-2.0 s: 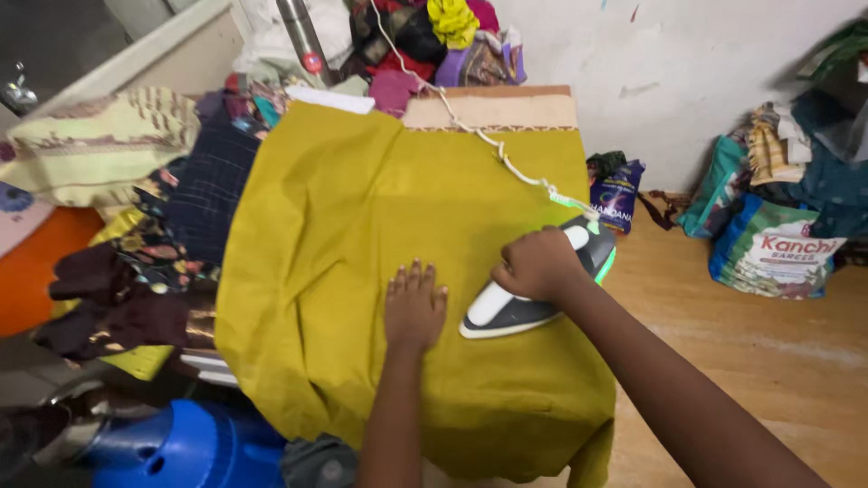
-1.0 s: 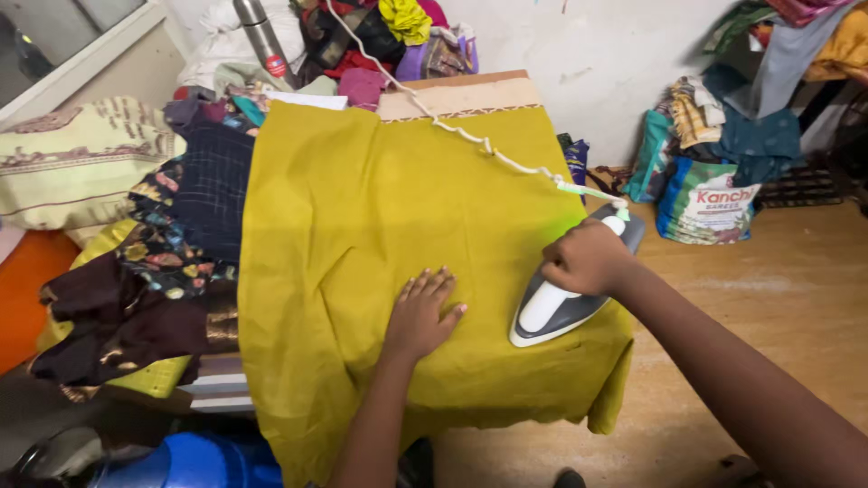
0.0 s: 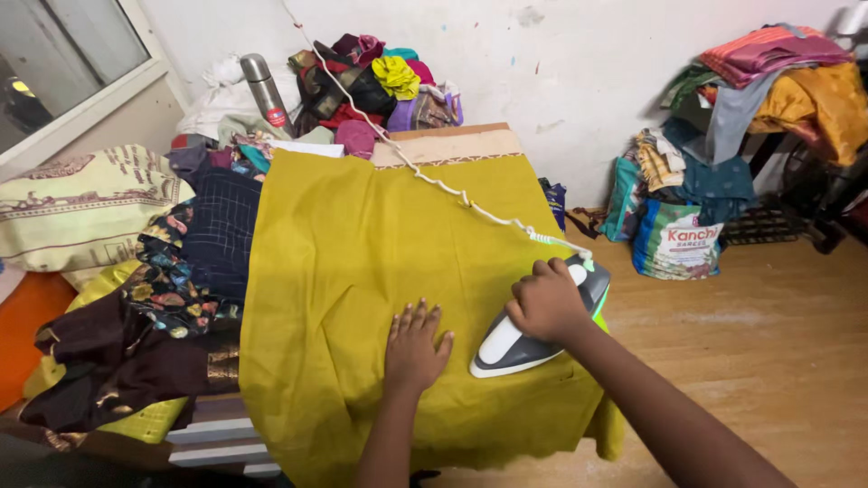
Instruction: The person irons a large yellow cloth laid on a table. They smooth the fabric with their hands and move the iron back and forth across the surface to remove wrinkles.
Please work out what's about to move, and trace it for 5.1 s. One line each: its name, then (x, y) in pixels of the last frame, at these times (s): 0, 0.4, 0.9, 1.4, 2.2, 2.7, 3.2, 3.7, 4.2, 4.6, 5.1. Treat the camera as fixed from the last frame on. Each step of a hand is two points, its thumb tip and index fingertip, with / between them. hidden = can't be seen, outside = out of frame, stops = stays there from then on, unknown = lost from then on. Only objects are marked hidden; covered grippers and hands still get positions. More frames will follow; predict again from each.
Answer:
grey and white electric iron: (544, 321) (584, 313) (575, 314) (574, 324) (563, 334) (545, 324) (572, 322) (597, 317) (590, 314) (574, 295) (542, 262)
left hand: (449, 334)/(435, 306) (450, 336)/(435, 308) (455, 334)/(439, 308) (459, 335)/(441, 310) (457, 337)/(439, 312) (447, 333)/(438, 309) (445, 335)/(436, 307) (495, 329)/(466, 307) (493, 330)/(462, 305) (481, 328)/(458, 305) (467, 313)/(448, 287)
right hand: (512, 306)/(530, 306) (567, 304)/(570, 298) (539, 295)/(558, 302) (532, 301)/(552, 312) (512, 334)/(547, 330) (500, 309)/(524, 316) (542, 319)/(558, 318) (574, 314)/(578, 313) (564, 313)/(571, 311) (550, 293)/(562, 289) (509, 242)/(522, 250)

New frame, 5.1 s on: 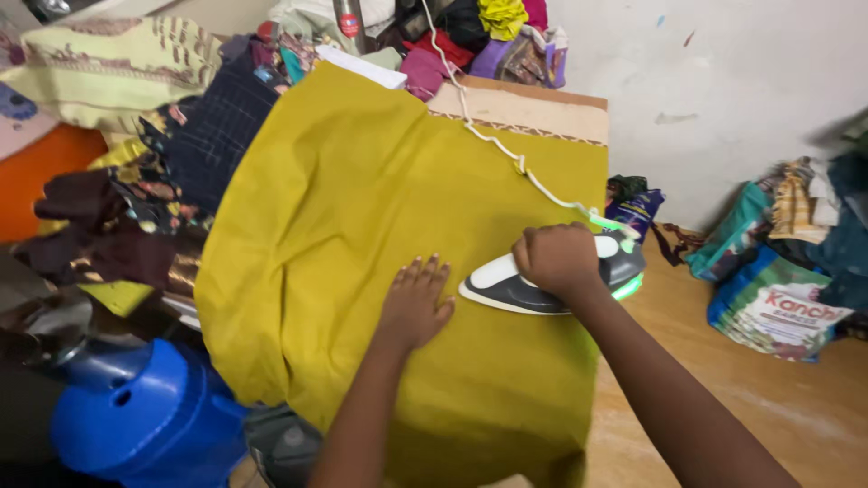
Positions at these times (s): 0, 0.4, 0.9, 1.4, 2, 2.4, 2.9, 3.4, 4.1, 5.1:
grey and white electric iron: (553, 277) (544, 228) (527, 191) (524, 160) (526, 126) (527, 138) (526, 175) (532, 216) (540, 288) (549, 327)
left hand: (450, 301)/(443, 264) (446, 246)/(444, 217) (443, 214)/(437, 185) (457, 180)/(447, 158) (471, 153)/(457, 130) (453, 164)/(445, 144) (441, 191)/(437, 172) (435, 232)/(427, 208) (462, 343)/(429, 304) (416, 319)/(415, 288)
right hand: (521, 241)/(536, 254) (516, 191)/(529, 208) (503, 157)/(516, 175) (503, 120)/(516, 142) (509, 87)/(519, 108) (505, 94)/(517, 115) (501, 138)/(517, 157) (504, 183)/(522, 202) (501, 248)/(519, 266) (509, 289)/(529, 302)

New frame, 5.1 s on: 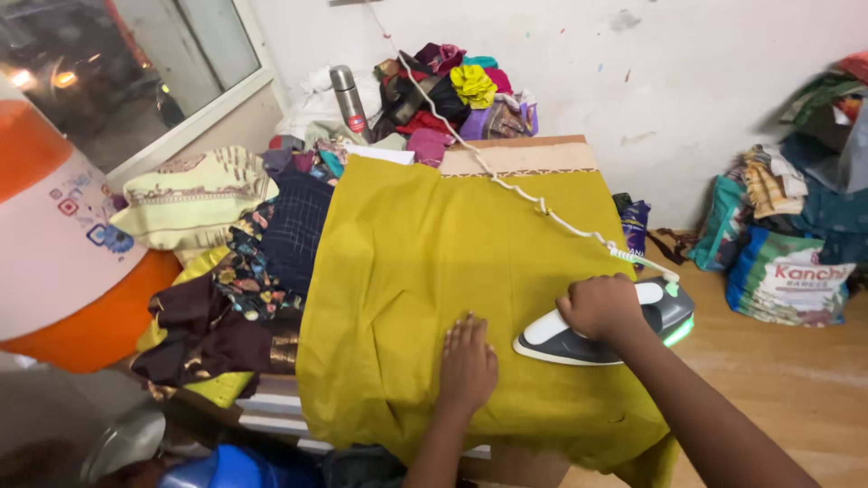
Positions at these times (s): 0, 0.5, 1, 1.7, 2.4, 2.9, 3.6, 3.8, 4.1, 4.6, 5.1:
grey and white electric iron: (606, 324) (611, 347) (623, 340) (623, 302) (617, 289) (601, 246) (576, 228) (573, 238) (571, 249) (568, 275) (570, 282)
left hand: (489, 345)/(479, 320) (488, 347)/(475, 321) (490, 344)/(476, 315) (495, 331)/(476, 302) (499, 329)/(479, 299) (493, 298)/(471, 276) (485, 270)/(471, 246) (483, 273)/(470, 252) (486, 287)/(473, 262) (484, 312)/(469, 282) (495, 319)/(473, 286)
right hand: (564, 299)/(582, 309) (581, 334)/(595, 336) (600, 331)/(606, 329) (587, 275)/(602, 284) (562, 290)/(597, 281) (557, 236)/(583, 239) (539, 206)/(562, 217) (539, 215)/(561, 226) (537, 228)/(558, 237) (532, 250)/(554, 260) (531, 258)/(556, 266)

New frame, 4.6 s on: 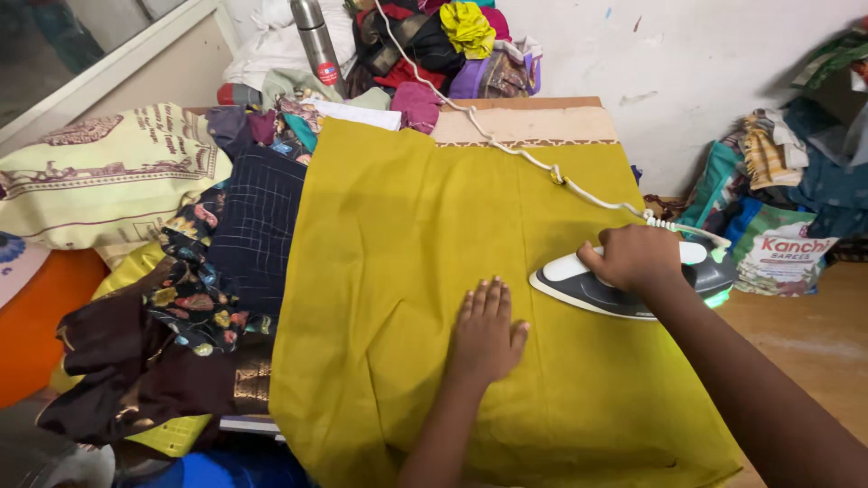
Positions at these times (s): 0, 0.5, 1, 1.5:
grey and white electric iron: (632, 281) (636, 291) (651, 312) (666, 339)
left hand: (524, 325)/(500, 285) (538, 334)/(507, 291) (565, 372)/(518, 315) (564, 404)/(523, 353)
right hand: (586, 248)/(608, 259) (587, 260)/(614, 268) (597, 272)/(623, 288) (607, 306)/(633, 316)

